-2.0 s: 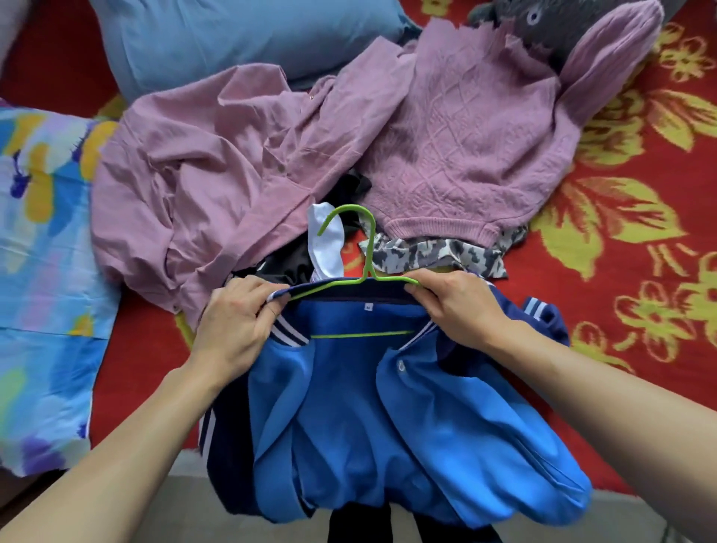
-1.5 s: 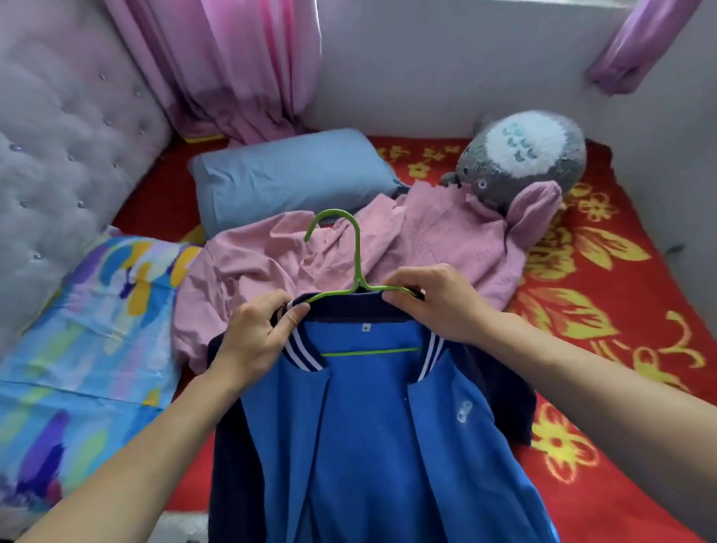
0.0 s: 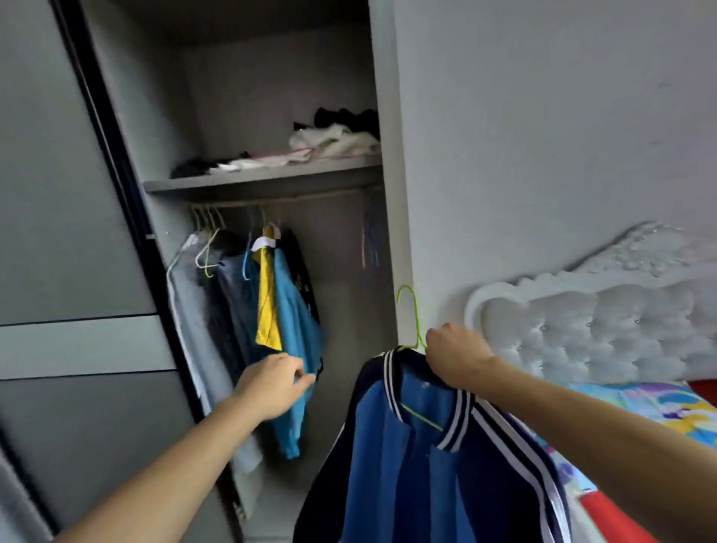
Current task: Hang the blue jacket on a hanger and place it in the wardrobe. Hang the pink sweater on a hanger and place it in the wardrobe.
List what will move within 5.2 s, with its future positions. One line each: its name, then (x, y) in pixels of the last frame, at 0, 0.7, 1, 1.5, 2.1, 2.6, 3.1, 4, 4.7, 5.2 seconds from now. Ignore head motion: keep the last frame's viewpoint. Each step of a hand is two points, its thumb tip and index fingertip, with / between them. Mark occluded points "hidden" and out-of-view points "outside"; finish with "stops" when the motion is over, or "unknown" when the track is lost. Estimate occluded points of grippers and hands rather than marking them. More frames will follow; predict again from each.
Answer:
blue jacket with striped navy sleeves: (431, 470) (328, 337) (337, 295) (303, 270) (284, 270) (284, 270) (284, 270) (284, 270) hidden hidden
green hanger: (419, 345) (334, 246) (331, 226) (309, 201) (299, 223) (299, 223) (299, 223) hidden hidden hidden
pink hanger: (364, 241) (364, 241) (364, 241) (364, 241) (364, 241) (362, 223) (354, 226) (380, 306) outside outside
left hand: (316, 369)/(300, 381) (240, 314)/(231, 322) (258, 272)/(251, 279) (253, 251)/(250, 252) (272, 226)/(271, 228) (318, 238)/(320, 238) (305, 238)/(307, 238) (351, 293)/(355, 293) (529, 501)/(528, 495) outside
right hand: (436, 346)/(436, 347) (325, 246)/(335, 251) (323, 227)/(331, 233) (301, 204)/(309, 209) (299, 219)/(308, 225) (367, 225)/(371, 225) (365, 220)/(370, 215) (372, 285)/(386, 290) outside outside

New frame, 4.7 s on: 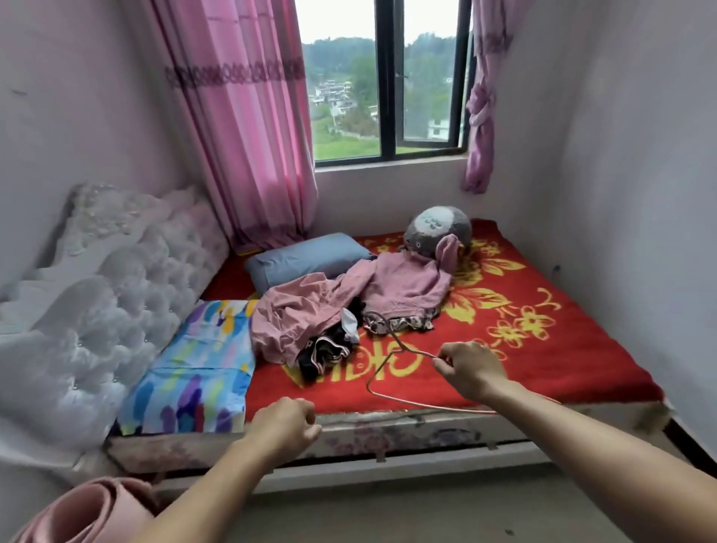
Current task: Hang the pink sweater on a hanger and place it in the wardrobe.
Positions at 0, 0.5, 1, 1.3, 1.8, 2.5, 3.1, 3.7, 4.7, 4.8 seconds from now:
pink knit sweater: (406, 286) (406, 286) (406, 286) (406, 286) (406, 286) (405, 282) (406, 262) (386, 260) (407, 340) (408, 345)
pink hanger: (420, 369) (451, 331) (479, 304) (479, 318) (479, 356) (485, 364) (485, 364) (485, 364) (476, 359) (481, 365)
left hand: (324, 423)/(314, 424) (354, 333)/(347, 336) (388, 313)/(382, 315) (403, 312)/(398, 316) (387, 324)/(384, 326) (385, 312)/(381, 314) (381, 247)/(373, 255) (355, 165)/(343, 178) (376, 313)/(374, 321) (375, 319)/(373, 325)
right hand: (432, 358)/(439, 364) (451, 309)/(456, 320) (479, 283)/(478, 288) (469, 292)/(469, 296) (439, 322)/(440, 322) (415, 305)/(425, 311) (432, 245)/(429, 244) (424, 169)/(422, 173) (447, 321)/(447, 323) (452, 330)/(457, 328)

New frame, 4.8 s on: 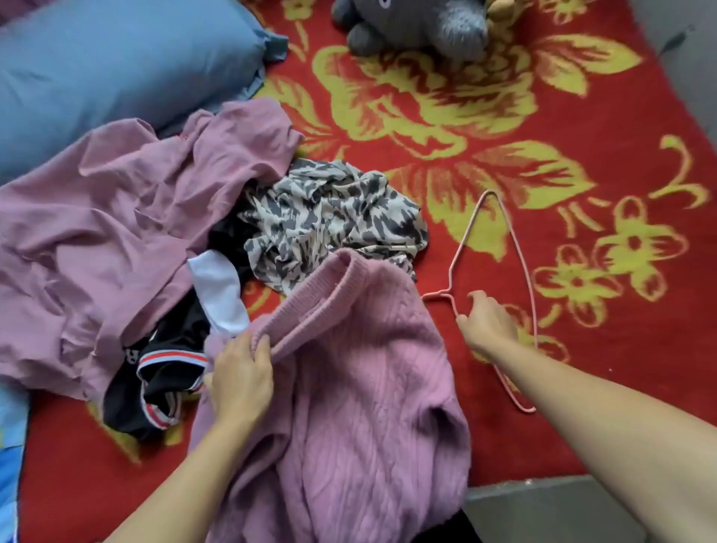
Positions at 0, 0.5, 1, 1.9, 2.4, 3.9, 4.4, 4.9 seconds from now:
pink knit sweater: (353, 409) (345, 392) (322, 394) (323, 416) (303, 417) (298, 447) (297, 427) (283, 443)
pink hanger: (490, 293) (486, 232) (408, 221) (349, 284) (374, 262) (307, 352) (275, 338) (278, 309)
left hand: (260, 337)/(257, 347) (251, 324)/(252, 334) (230, 295)/(233, 304) (270, 280)/(281, 289) (228, 309)/(215, 329) (204, 355)/(210, 364) (242, 333)/(242, 339) (193, 342)/(212, 333)
right hand: (462, 316)/(471, 299) (447, 242)/(442, 231) (346, 189)/(359, 214) (281, 278)/(309, 293) (322, 225)/(334, 269) (356, 322)/(361, 332) (366, 290)/(367, 291) (312, 312)/(324, 305)

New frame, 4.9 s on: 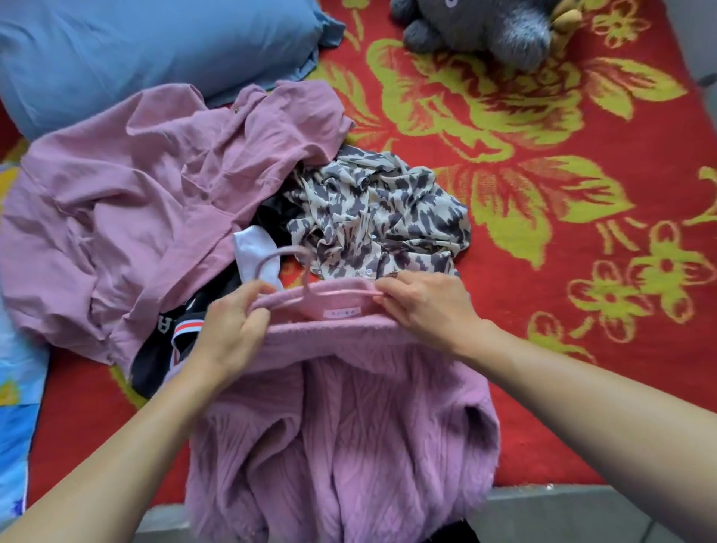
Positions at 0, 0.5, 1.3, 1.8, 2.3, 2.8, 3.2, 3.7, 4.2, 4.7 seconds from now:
pink knit sweater: (342, 420) (340, 425) outside hidden hidden hidden hidden hidden hidden hidden
pink hanger: (308, 293) (370, 287) hidden hidden hidden hidden hidden hidden hidden hidden
left hand: (262, 309)/(277, 304) (230, 325)/(250, 324) unknown

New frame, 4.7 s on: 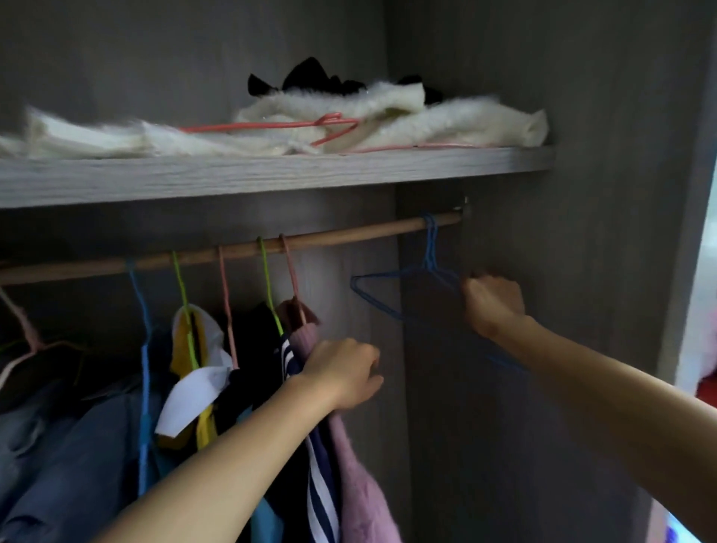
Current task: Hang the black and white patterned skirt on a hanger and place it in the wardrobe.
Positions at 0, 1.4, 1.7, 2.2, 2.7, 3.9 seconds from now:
blue hanger: (435, 297) outside hidden hidden hidden hidden
left hand: (385, 371)/(374, 358) outside unknown

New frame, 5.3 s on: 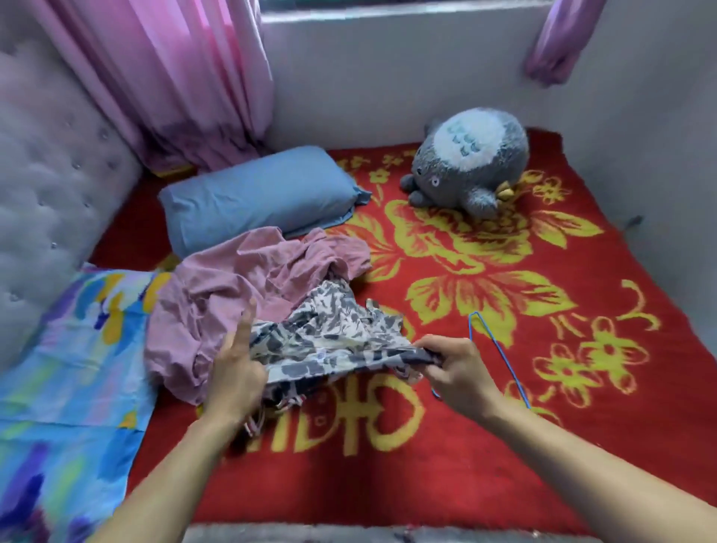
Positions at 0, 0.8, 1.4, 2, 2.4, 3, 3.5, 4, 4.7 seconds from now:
blue hanger: (493, 358) (493, 358) (493, 358) (493, 358) (485, 386) (407, 357) (380, 413) (348, 400) (349, 404)
black and white patterned skirt: (330, 341) (403, 387) (389, 470) (394, 477) (396, 469) (388, 468) (390, 468) (382, 468) (382, 479)
left hand: (250, 369)/(256, 303) outside (323, 413)/(324, 417) (348, 445)/(329, 437) (335, 404)/(335, 408) (320, 368)/(319, 382) (342, 370)/(338, 386) (333, 369)/(329, 383) (336, 401)/(307, 421)
right hand: (420, 363)/(419, 365) (573, 72)/(547, 75) (464, 427)/(453, 423) (469, 402)/(474, 379) (461, 400)/(468, 379) (408, 345)/(402, 340) (377, 395)/(389, 409) (349, 389)/(346, 391) (425, 449)/(421, 438)

